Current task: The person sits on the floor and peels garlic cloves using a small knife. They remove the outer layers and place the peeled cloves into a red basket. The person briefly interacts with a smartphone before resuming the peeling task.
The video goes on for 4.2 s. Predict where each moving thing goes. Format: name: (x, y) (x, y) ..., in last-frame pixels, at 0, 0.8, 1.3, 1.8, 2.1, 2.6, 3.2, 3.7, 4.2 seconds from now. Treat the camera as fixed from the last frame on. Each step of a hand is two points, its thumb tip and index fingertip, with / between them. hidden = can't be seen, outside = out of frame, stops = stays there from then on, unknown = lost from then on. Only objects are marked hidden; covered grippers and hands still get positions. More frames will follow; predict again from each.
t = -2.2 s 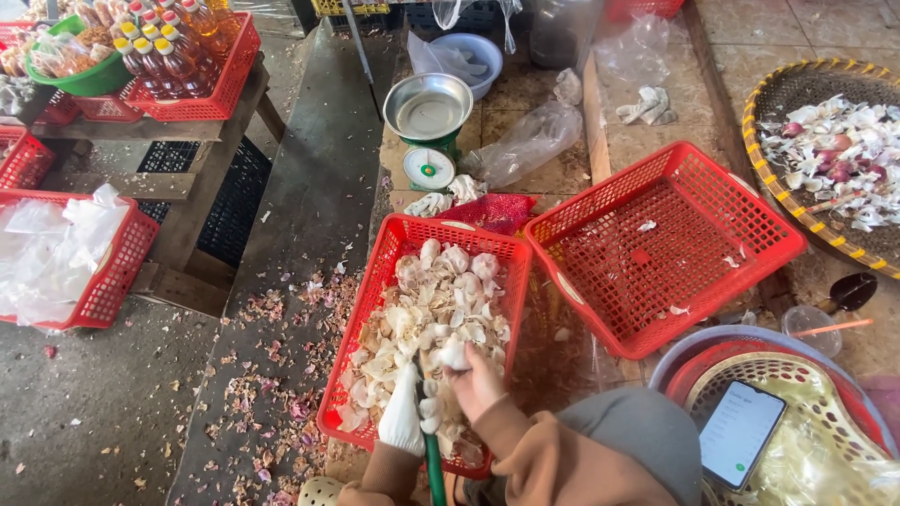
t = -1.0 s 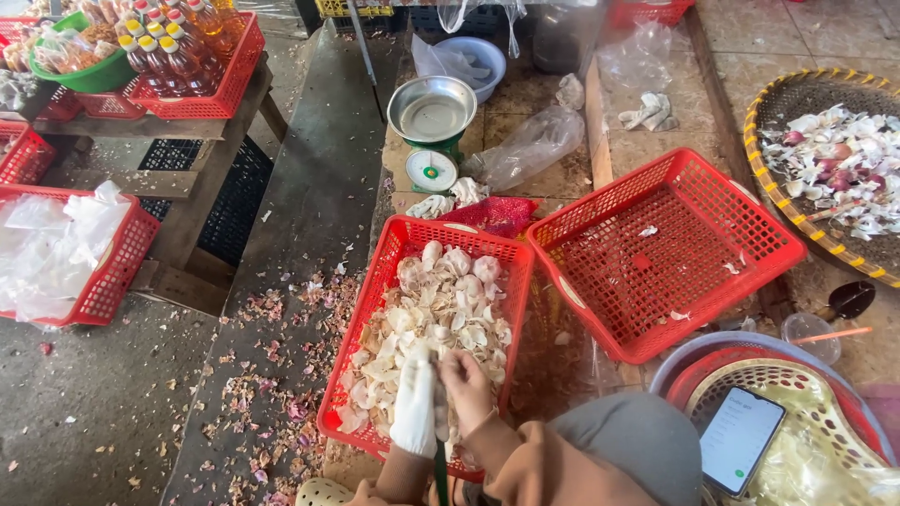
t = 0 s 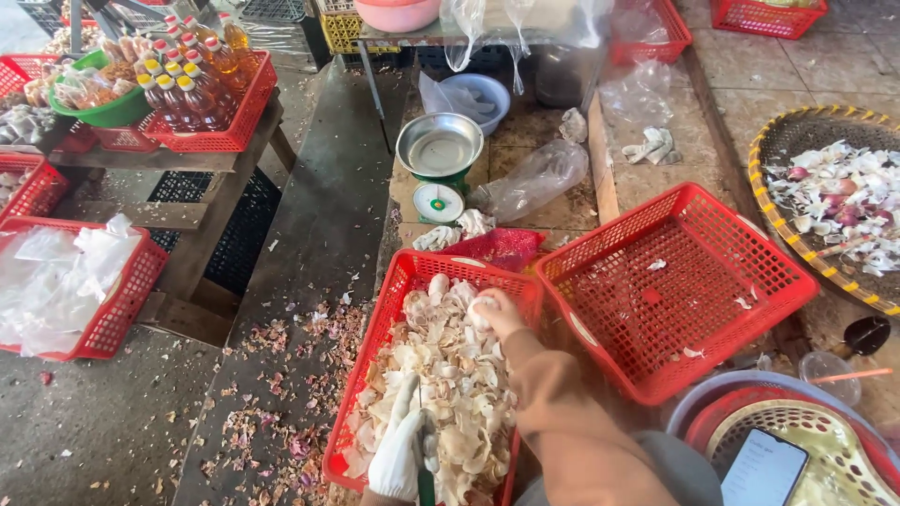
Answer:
small knife with green handle: (423, 457) hidden hidden hidden hidden (449, 504) hidden hidden hidden
pinkish-white garlic bulb: (482, 311) (491, 419) (487, 420) (476, 406) (478, 418) (476, 412) (473, 422) (470, 411) (471, 419)
left hand: (429, 472)/(422, 429) (484, 456)/(470, 406) (476, 438)/(468, 403) (460, 444)/(451, 407) (465, 448)/(460, 408) (444, 430)/(424, 396) (463, 441)/(465, 418) (454, 445)/(441, 402) (464, 443)/(460, 418)
right hand: (474, 308)/(474, 299) (510, 381)/(474, 405) (511, 401)/(487, 398) (495, 374)/(470, 385) (486, 381)/(460, 393) (486, 381)/(475, 382) (489, 383)/(456, 401) (485, 376)/(479, 414) (470, 385)/(464, 412)

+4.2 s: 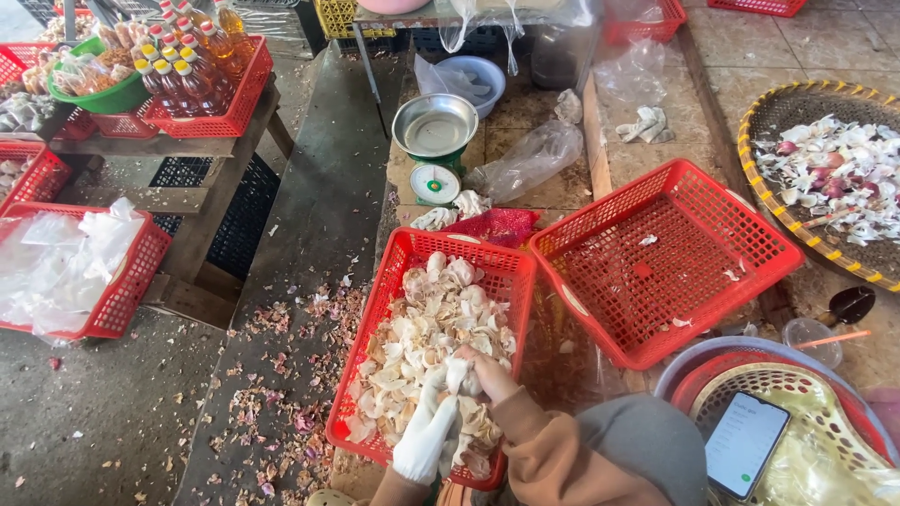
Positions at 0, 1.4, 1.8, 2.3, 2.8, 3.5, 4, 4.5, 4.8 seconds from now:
small knife with green handle: hidden hidden hidden (435, 439) (426, 455) (422, 457) (432, 457) (442, 457) (437, 442)
pinkish-white garlic bulb: (463, 375) (453, 380) (455, 379) (462, 375) (443, 362) (445, 365) (446, 364) (444, 369) (455, 387)
left hand: (457, 397)/(453, 375) (451, 387)/(451, 365) (459, 397)/(450, 362) (413, 379)/(427, 412) (424, 380)/(426, 352) (429, 386)/(432, 355) (440, 385)/(435, 358) (432, 383)/(424, 363) (419, 380)/(431, 416)
right hand: (462, 346)/(457, 371) (463, 355)/(454, 359) (466, 353)/(448, 366) (470, 368)/(456, 371) (457, 377)/(463, 350) (453, 365)/(459, 346) (449, 372)/(453, 349) (448, 373)/(454, 363) (457, 375)/(463, 370)

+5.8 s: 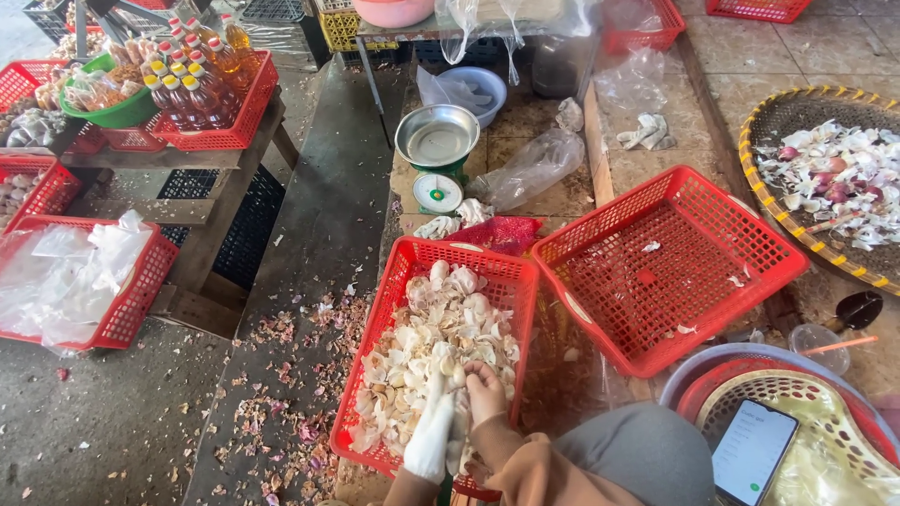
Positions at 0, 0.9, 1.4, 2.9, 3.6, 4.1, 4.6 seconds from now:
small knife with green handle: (447, 464) (414, 438) (434, 434) hidden (428, 439) (426, 435) (432, 428)
white garlic bulb: (477, 304) (477, 304) (476, 303) (485, 391) (463, 406) stops
left hand: (448, 388)/(436, 363) (416, 401)/(412, 379) (399, 384)/(402, 373) (476, 425)/(471, 378) (407, 392)/(423, 423) (448, 408)/(444, 384) (445, 396)/(439, 386)
right hand: (468, 380)/(461, 372) (490, 342)/(485, 317) (473, 308)/(492, 299) (479, 359)/(468, 370) (458, 369)/(437, 375) (443, 391)/(448, 394) (444, 387)/(452, 389)

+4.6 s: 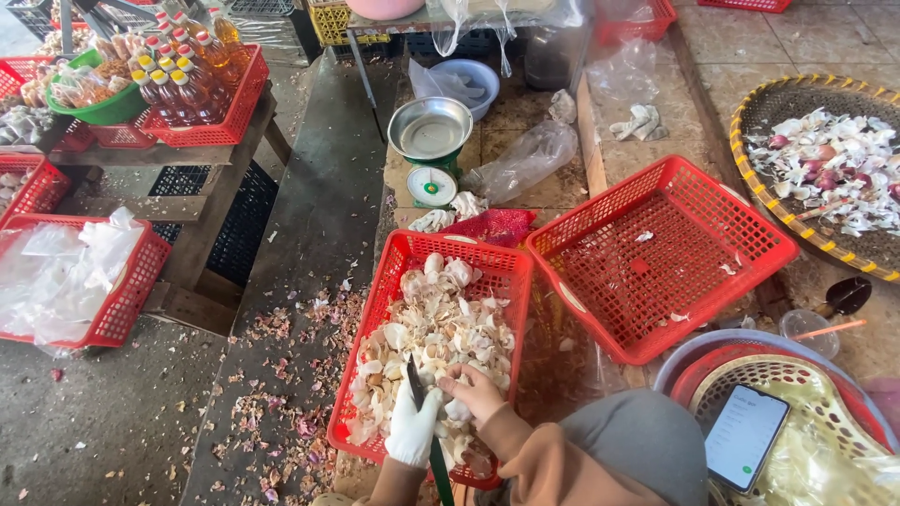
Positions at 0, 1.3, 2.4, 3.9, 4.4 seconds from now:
small knife with green handle: (427, 422) (447, 450) hidden (425, 452) (422, 450)
white garlic bulb: (453, 403) (453, 382) (452, 379) (450, 376) (444, 374)
left hand: (439, 389)/(434, 379) (446, 381)/(455, 370) (450, 395)/(445, 362) (439, 397)/(432, 364) (433, 393)/(433, 360)
right hand: (438, 380)/(447, 382) (456, 368)/(458, 356) (459, 370)/(445, 352) (457, 382)/(447, 373) (446, 379)/(445, 370)

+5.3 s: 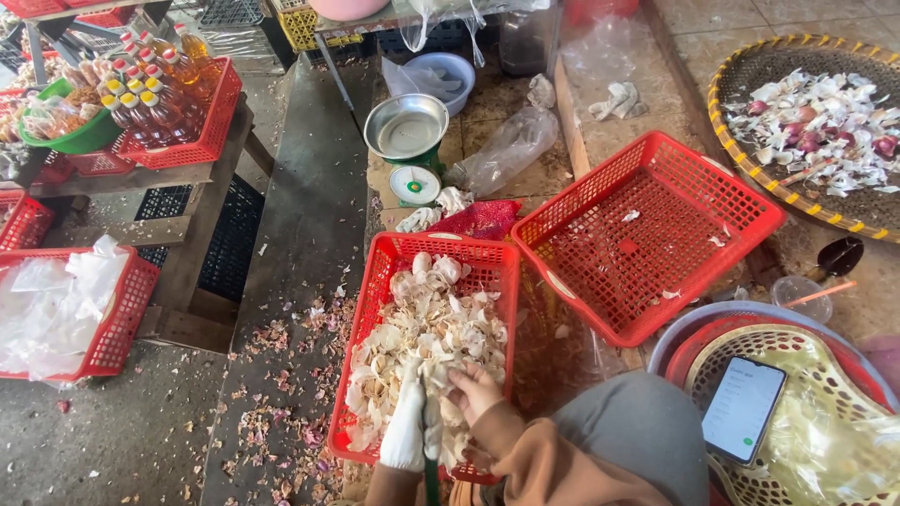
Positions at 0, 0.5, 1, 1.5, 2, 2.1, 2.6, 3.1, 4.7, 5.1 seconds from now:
white garlic bulb: (446, 268) (446, 268) (446, 268) (446, 268) (446, 268) (446, 268) (446, 268) (446, 268) (440, 277) (450, 328)
left hand: (415, 381)/(430, 357) (428, 396)/(438, 383) (397, 384)/(441, 381) (430, 388)/(428, 359) (421, 384)/(427, 380) (422, 384)/(426, 378) (430, 389)/(424, 359) (450, 388)/(455, 372) (419, 432)/(402, 403) (434, 391)/(416, 353)
right hand: (450, 373)/(451, 359) (445, 375)/(449, 371) (432, 391)/(443, 366) (449, 373)/(446, 360) (438, 389)/(445, 386) (439, 390)/(446, 386) (449, 372)/(447, 355) (452, 372)/(456, 369) (442, 288)/(448, 266) (445, 304)/(435, 317)

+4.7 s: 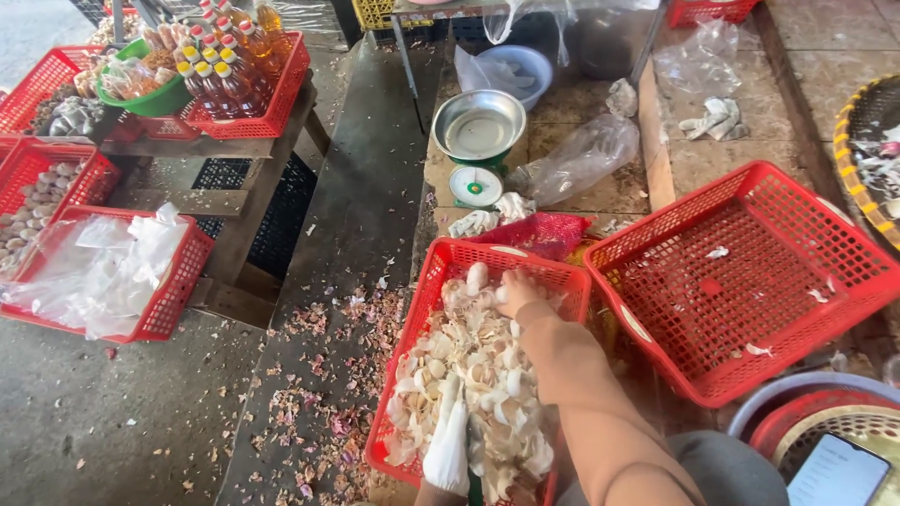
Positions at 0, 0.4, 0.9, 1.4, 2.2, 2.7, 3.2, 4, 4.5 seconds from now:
small knife with green handle: (471, 457) (483, 486) (490, 476) (497, 466) (499, 469) (503, 491) (488, 469) (479, 459) (478, 483)
white garlic bulb: (499, 294) (519, 365) (528, 400) (521, 403) (515, 407) (518, 403) (514, 389) (487, 412) (501, 390)
left hand: (466, 462)/(448, 424) (494, 428)/(473, 379) (524, 444)/(510, 394) (477, 404)/(493, 423) (477, 408)/(503, 434) (515, 426)/(513, 399) (479, 413)/(460, 379) (467, 402)/(486, 415) (484, 417)/(475, 376)
right hand: (499, 305)/(508, 282) (515, 334)/(499, 343) (534, 371)/(515, 382) (527, 378)/(515, 376) (538, 370)/(511, 380) (525, 359)/(507, 388) (534, 358)/(513, 371) (492, 399)/(487, 385) (501, 381)/(500, 360)

